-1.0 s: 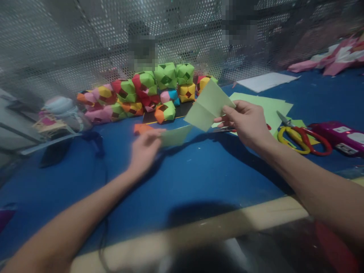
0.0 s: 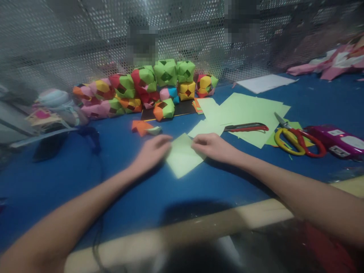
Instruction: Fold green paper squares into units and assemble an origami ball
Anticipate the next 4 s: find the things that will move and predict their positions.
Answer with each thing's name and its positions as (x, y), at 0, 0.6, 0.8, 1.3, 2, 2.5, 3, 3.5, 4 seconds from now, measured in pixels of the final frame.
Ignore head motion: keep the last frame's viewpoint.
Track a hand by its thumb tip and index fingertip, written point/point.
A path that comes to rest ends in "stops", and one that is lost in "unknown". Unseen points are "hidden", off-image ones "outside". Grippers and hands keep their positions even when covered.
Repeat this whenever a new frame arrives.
light green paper square: (184, 155) (184, 151) (185, 152) (185, 151) (183, 162) stops
left hand: (170, 144)/(173, 140) (168, 146)/(171, 142) (169, 147)/(172, 142) (168, 145)/(169, 140) (164, 149)/(169, 151) (172, 150)/(172, 153) stops
right hand: (193, 145)/(194, 151) (204, 133)/(199, 137) (195, 138)/(198, 142) (197, 134)/(200, 143) (193, 158)/(191, 162) (190, 163)/(191, 164) (189, 164)/(190, 164) (188, 165)/(191, 167) (190, 166)/(192, 167)

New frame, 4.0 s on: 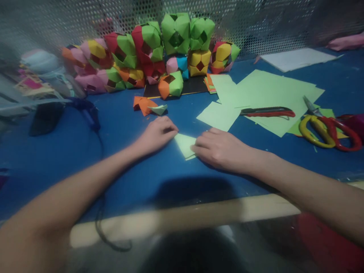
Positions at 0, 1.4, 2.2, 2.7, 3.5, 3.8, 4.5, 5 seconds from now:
light green paper square: (186, 146) (190, 144) (184, 145) (188, 145) (196, 148) (190, 146) (185, 129) (191, 142)
left hand: (175, 132)/(177, 135) (192, 157)/(186, 161) (199, 171)/(188, 168) (200, 171)/(187, 170) (196, 165)/(193, 144) (181, 138)/(182, 140) (174, 129)/(168, 109) (175, 139)/(182, 116)
right hand: (196, 151)/(198, 151) (199, 154)/(201, 155) (191, 150)/(179, 144) (206, 149)/(191, 142) (210, 161)/(201, 144) (202, 137)/(194, 134) (202, 131)/(204, 126) (202, 131)/(200, 133)

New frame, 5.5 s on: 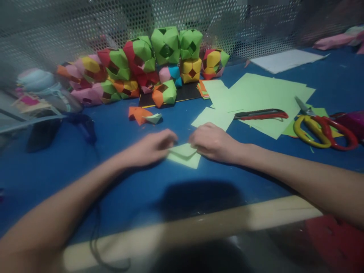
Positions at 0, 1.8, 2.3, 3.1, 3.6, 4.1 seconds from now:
light green paper square: (185, 155) (184, 156) (185, 157) (184, 156) (187, 159) (193, 153)
left hand: (170, 150)/(177, 144) (162, 157)/(167, 158) (166, 157)/(167, 158) (175, 154)/(176, 156) (177, 160)/(175, 165) (170, 160)/(172, 162)

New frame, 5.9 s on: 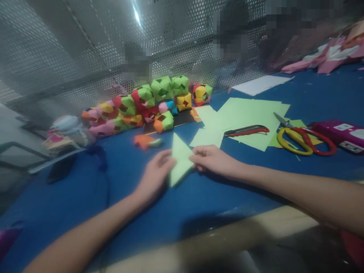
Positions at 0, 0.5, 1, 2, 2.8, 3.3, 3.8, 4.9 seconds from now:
light green paper square: (180, 159) (179, 178) (181, 170) (185, 157) (179, 156) (171, 152) (165, 156) (173, 171)
left hand: (176, 160)/(175, 154) (171, 155)/(170, 160) (180, 158)/(178, 166) (181, 174)/(181, 157) (171, 156)/(172, 156) (163, 154)/(165, 147) (160, 157)/(164, 149) (163, 164)/(171, 162)
right hand: (189, 159)/(193, 165) (188, 172)/(197, 178) (189, 167)/(196, 173) (187, 161)/(202, 165) (190, 166)/(202, 175) (179, 154)/(180, 153) (168, 152)/(169, 151) (178, 162)/(174, 167)

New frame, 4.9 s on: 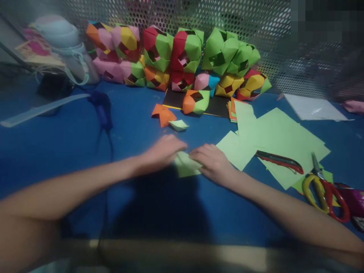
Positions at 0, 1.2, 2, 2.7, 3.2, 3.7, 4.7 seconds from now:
light green paper square: (187, 165) (189, 145) (185, 151) (186, 161) (186, 164) (187, 165) (184, 147)
left hand: (178, 152)/(187, 152) (180, 141)/(175, 129) (183, 148)/(183, 138) (179, 155)/(188, 151) (183, 156)/(190, 155) (173, 160)/(179, 162) (182, 145)/(180, 137)
right hand: (197, 158)/(189, 160) (200, 144)/(201, 154) (200, 143)/(203, 152) (193, 153)/(185, 147) (193, 152)/(183, 149) (199, 152)/(187, 148) (198, 143)/(203, 150)

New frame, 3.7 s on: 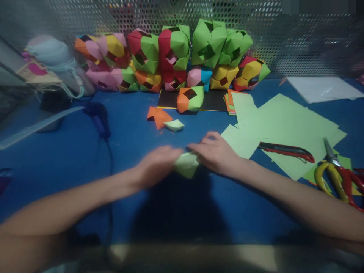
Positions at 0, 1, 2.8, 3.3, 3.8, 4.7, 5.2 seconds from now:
light green paper square: (187, 165) (181, 148) (183, 158) (183, 159) (186, 154) (180, 150) (182, 155)
left hand: (172, 162)/(179, 163) (178, 145)/(177, 137) (176, 156)/(180, 146) (177, 157)/(182, 147) (177, 152)/(181, 144) (176, 147)/(178, 136) (175, 150)/(178, 146)
right hand: (198, 151)/(186, 148) (194, 142)/(201, 149) unknown

